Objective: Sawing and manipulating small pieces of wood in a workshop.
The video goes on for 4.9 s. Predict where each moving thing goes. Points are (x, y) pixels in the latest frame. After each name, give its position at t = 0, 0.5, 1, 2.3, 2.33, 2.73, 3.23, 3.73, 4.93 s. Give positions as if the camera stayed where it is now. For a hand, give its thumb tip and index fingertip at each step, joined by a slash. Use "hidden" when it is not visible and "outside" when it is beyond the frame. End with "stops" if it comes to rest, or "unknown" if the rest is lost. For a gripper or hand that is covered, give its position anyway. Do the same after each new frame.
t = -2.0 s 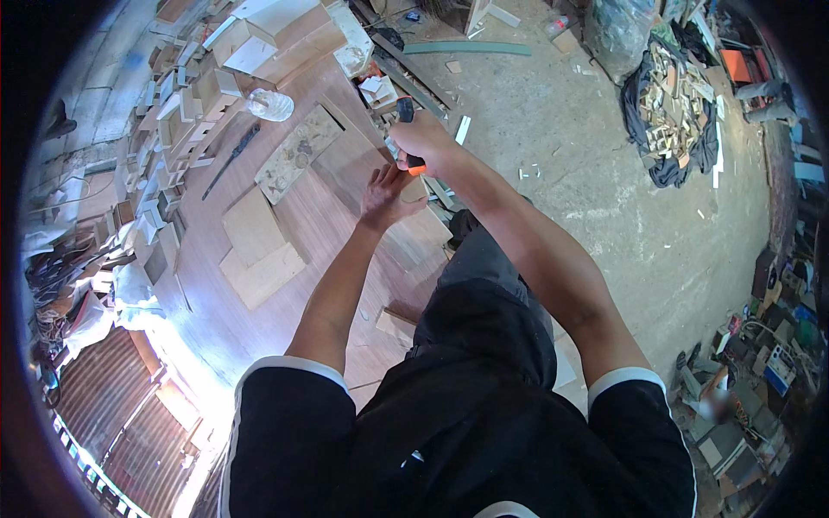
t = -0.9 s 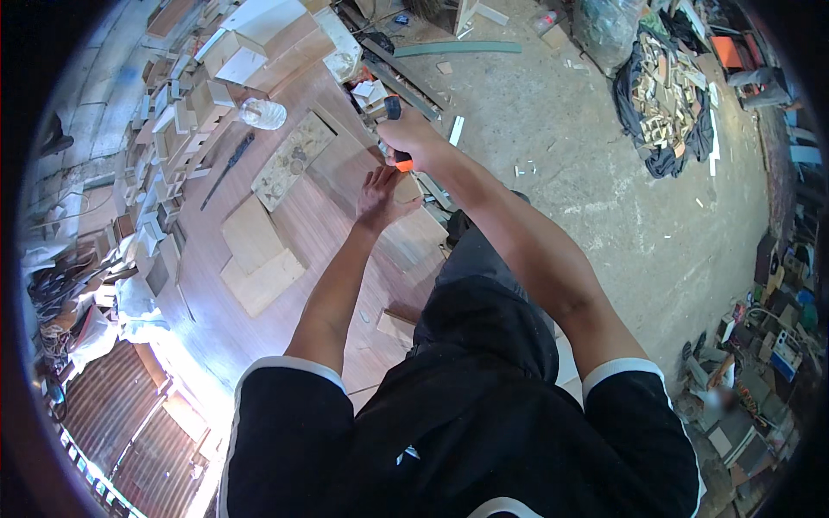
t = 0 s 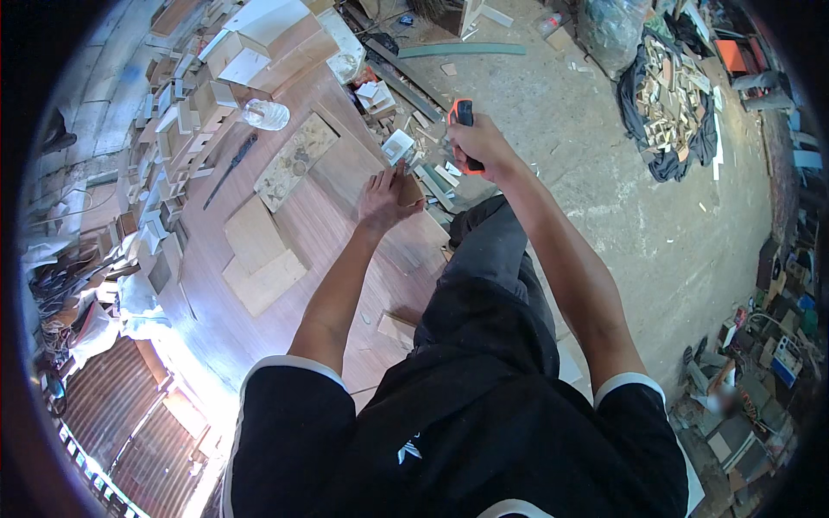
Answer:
hand saw with orange and black handle: (460, 140) (449, 172) (423, 165) (427, 158) (427, 158) (423, 158) (429, 155) (430, 158) (453, 165)
left hand: (422, 202)/(403, 158) (418, 206)/(402, 158) (417, 207)/(404, 170) (418, 208)/(408, 162) (418, 208)/(408, 162) (417, 209)/(406, 168) (416, 208)/(407, 173) (416, 210)/(406, 176) (422, 202)/(411, 161)
right hand: (446, 131)/(452, 135) (437, 169)/(443, 167) (399, 162)/(412, 157) (409, 164)/(417, 161) (409, 164)/(417, 160) (406, 168)/(413, 159) (406, 165)/(419, 158) (404, 166)/(418, 161) (434, 159)/(440, 163)

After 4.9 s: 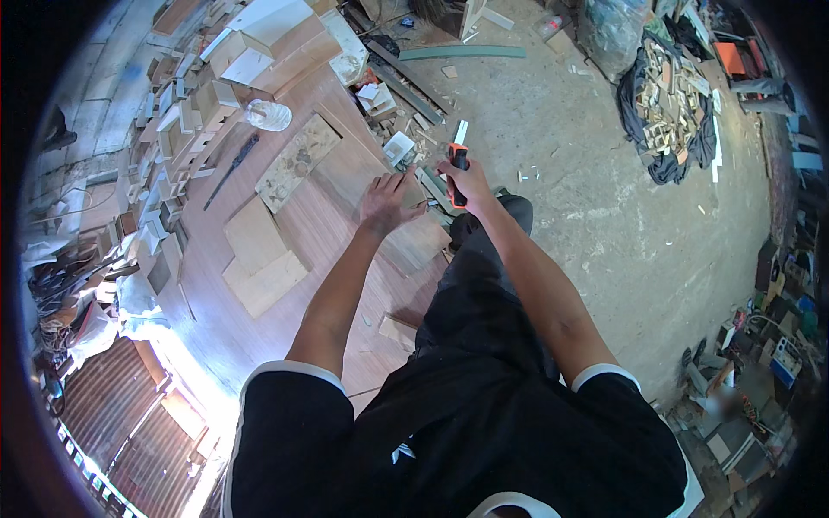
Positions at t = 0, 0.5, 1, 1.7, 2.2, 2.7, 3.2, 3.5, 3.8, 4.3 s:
hand saw with orange and black handle: (455, 168) (477, 197) (494, 211) (512, 235) (521, 240) (543, 212) (563, 200) (551, 188) (547, 174) (563, 156)
small rectangular plywood piece: (411, 193) (403, 190) (401, 192) (462, 295) (468, 304) (468, 276) (477, 265) (490, 250) (508, 218) (523, 218)
small rectangular plywood piece: hidden hidden hidden (483, 290) (490, 299) (472, 267) hidden hidden hidden hidden
left hand: (423, 205)/(413, 164) (415, 197)/(408, 166) (411, 196)/(407, 163) (467, 296)/(476, 233) (479, 304)/(486, 246) (472, 290)/(485, 236) (463, 271)/(508, 259) (472, 259)/(519, 241) (511, 235)/(515, 175) (441, 254)/(439, 268)
right hand: (436, 162)/(442, 167) (471, 212)/(482, 215) (479, 243)/(488, 243) (491, 296)/(493, 268) (500, 303)/(503, 289) (527, 262)/(528, 257) (548, 230)/(545, 227) (536, 225)/(533, 215) (528, 231)/(526, 203) (540, 210)/(537, 188)

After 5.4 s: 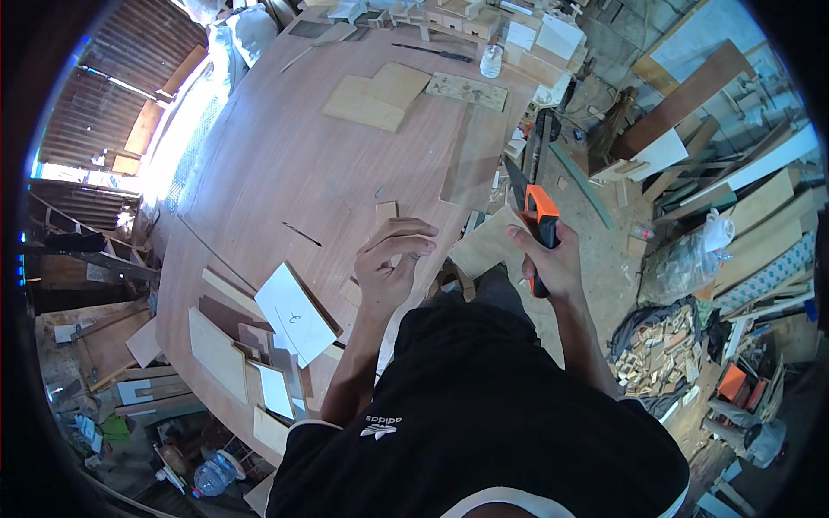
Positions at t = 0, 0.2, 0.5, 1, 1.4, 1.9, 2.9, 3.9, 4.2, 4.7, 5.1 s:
hand saw with orange and black handle: (535, 207) (538, 209) (536, 207) (524, 223) (519, 222) (502, 223) (500, 229) (509, 226) stops
small rectangular plywood piece: (487, 243) (485, 244) (487, 246) (483, 257) (475, 276) (456, 276) (449, 270) (464, 286) (468, 294) stops
small rectangular plywood piece: hidden hidden hidden hidden hidden (473, 279) (492, 293) (492, 279) stops
left hand: (426, 241)/(429, 244) (430, 245)/(432, 247) (489, 273)/(476, 209) (488, 285)/(480, 226) (468, 264)/(469, 242) (431, 253)/(462, 249) (479, 296)/(460, 241) (466, 295)/(461, 250) (468, 299)/(472, 261) (469, 301)/(471, 261) (468, 304)/(471, 270)
right hand: (513, 230)/(520, 221) (508, 234)/(519, 224) (492, 253)/(509, 238) (493, 257)/(505, 245) (507, 252)/(505, 246) (489, 280)/(490, 245) (515, 260)/(502, 255) (515, 261)/(512, 244) stops

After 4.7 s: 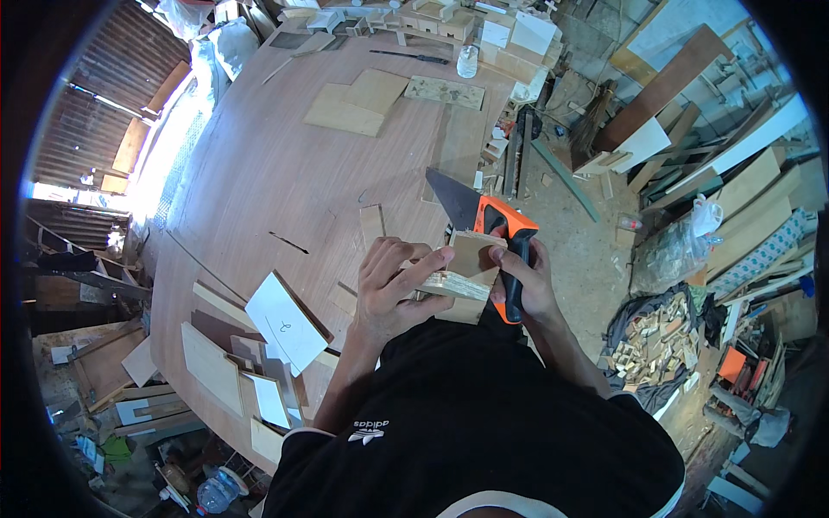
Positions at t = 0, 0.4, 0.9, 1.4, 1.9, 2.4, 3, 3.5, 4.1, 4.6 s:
small rectangular plywood piece: (449, 285) (450, 288) (449, 290) (428, 263) (445, 269) (462, 265) (465, 264) (461, 267) (458, 269) (476, 258)
small rectangular plywood piece: (474, 269) (473, 270) (473, 272) (467, 281) (466, 280) (473, 256) (477, 262) (473, 281) (469, 284) (468, 247)
left hand: (452, 293)/(449, 250) (452, 296)/(451, 260) (452, 298)/(449, 261) (452, 288)/(429, 240) (457, 273)/(442, 233) (477, 285)/(449, 223) (472, 284)/(447, 234) (462, 279)/(446, 236) (460, 282)/(444, 238) (459, 316)/(427, 256)
right hand: (496, 251)/(493, 236) (496, 251)/(493, 237) (495, 253)/(492, 238) (488, 252)/(489, 244) (482, 247)/(483, 245) (487, 271)/(481, 235) (484, 263)/(487, 236) (478, 266)/(484, 239) (477, 268)/(482, 242) (507, 246)/(505, 228)

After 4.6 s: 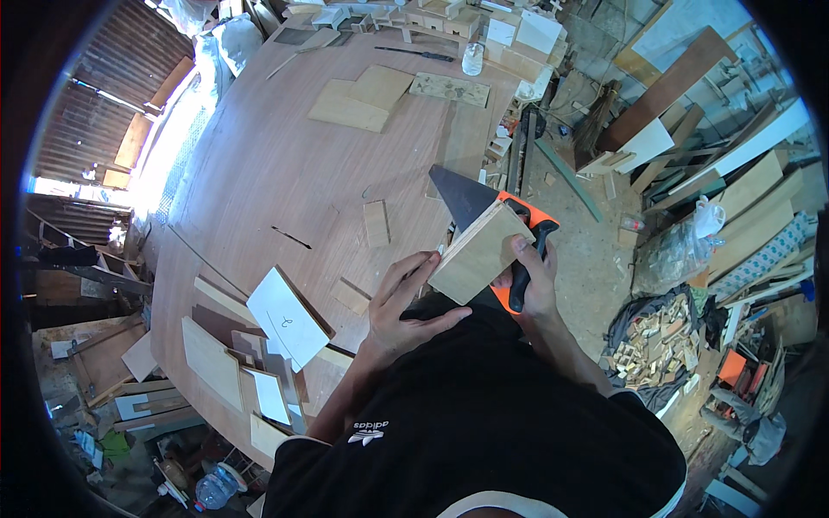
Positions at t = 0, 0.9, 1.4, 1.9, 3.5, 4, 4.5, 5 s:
hand saw with orange and black handle: (495, 207) (528, 207) (522, 209) (526, 211) (508, 223) (484, 228) (495, 223) (489, 213)
small rectangular plywood piece: (482, 254) (482, 262) (488, 260) (489, 261) (428, 239) (417, 238) (427, 239) (433, 243)
small rectangular plywood piece: (474, 242) (481, 248) (483, 245) (485, 246) (451, 231) (436, 228) (446, 229) (450, 230)
left hand: (463, 312)/(432, 251) (462, 307)/(431, 266) (466, 311)/(437, 264) (467, 307)/(442, 267) (404, 214)/(419, 211) (388, 209)/(406, 218) (397, 213)/(412, 210) (407, 224)/(395, 201)
right hand: (513, 242)/(511, 224) (510, 259)/(520, 235) (522, 247)/(527, 223) (523, 248)/(527, 226) (489, 286)/(490, 253) (467, 278)/(468, 257) (472, 278)/(477, 255) (456, 300)/(470, 254)

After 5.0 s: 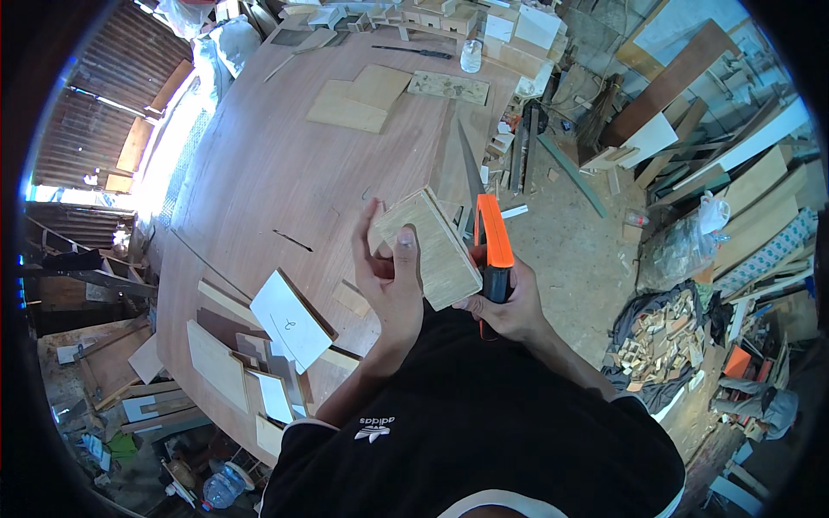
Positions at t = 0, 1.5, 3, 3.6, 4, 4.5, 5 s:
hand saw with orange and black handle: (486, 218) (481, 224) (494, 220) (520, 210) (516, 211) (528, 213) (535, 212)
small rectangular plywood piece: (429, 250) (420, 243) (424, 247) (462, 254) (463, 255) (474, 256) (484, 247)
small rectangular plywood piece: (446, 236) (440, 235) (443, 238) (465, 224) (466, 221) (476, 227) (478, 229)
left hand: (402, 231)/(390, 207) (396, 213)/(392, 196) (404, 221)/(392, 195) (452, 258)/(418, 217) (453, 254)/(435, 227) (424, 244)/(428, 233) (461, 351)/(450, 352)
right hand: (453, 306)/(467, 259) (474, 273)/(475, 253) (472, 276)/(484, 253) (469, 285)/(502, 263) (472, 281)/(501, 258) (483, 273)/(510, 255) (489, 261)/(517, 247)

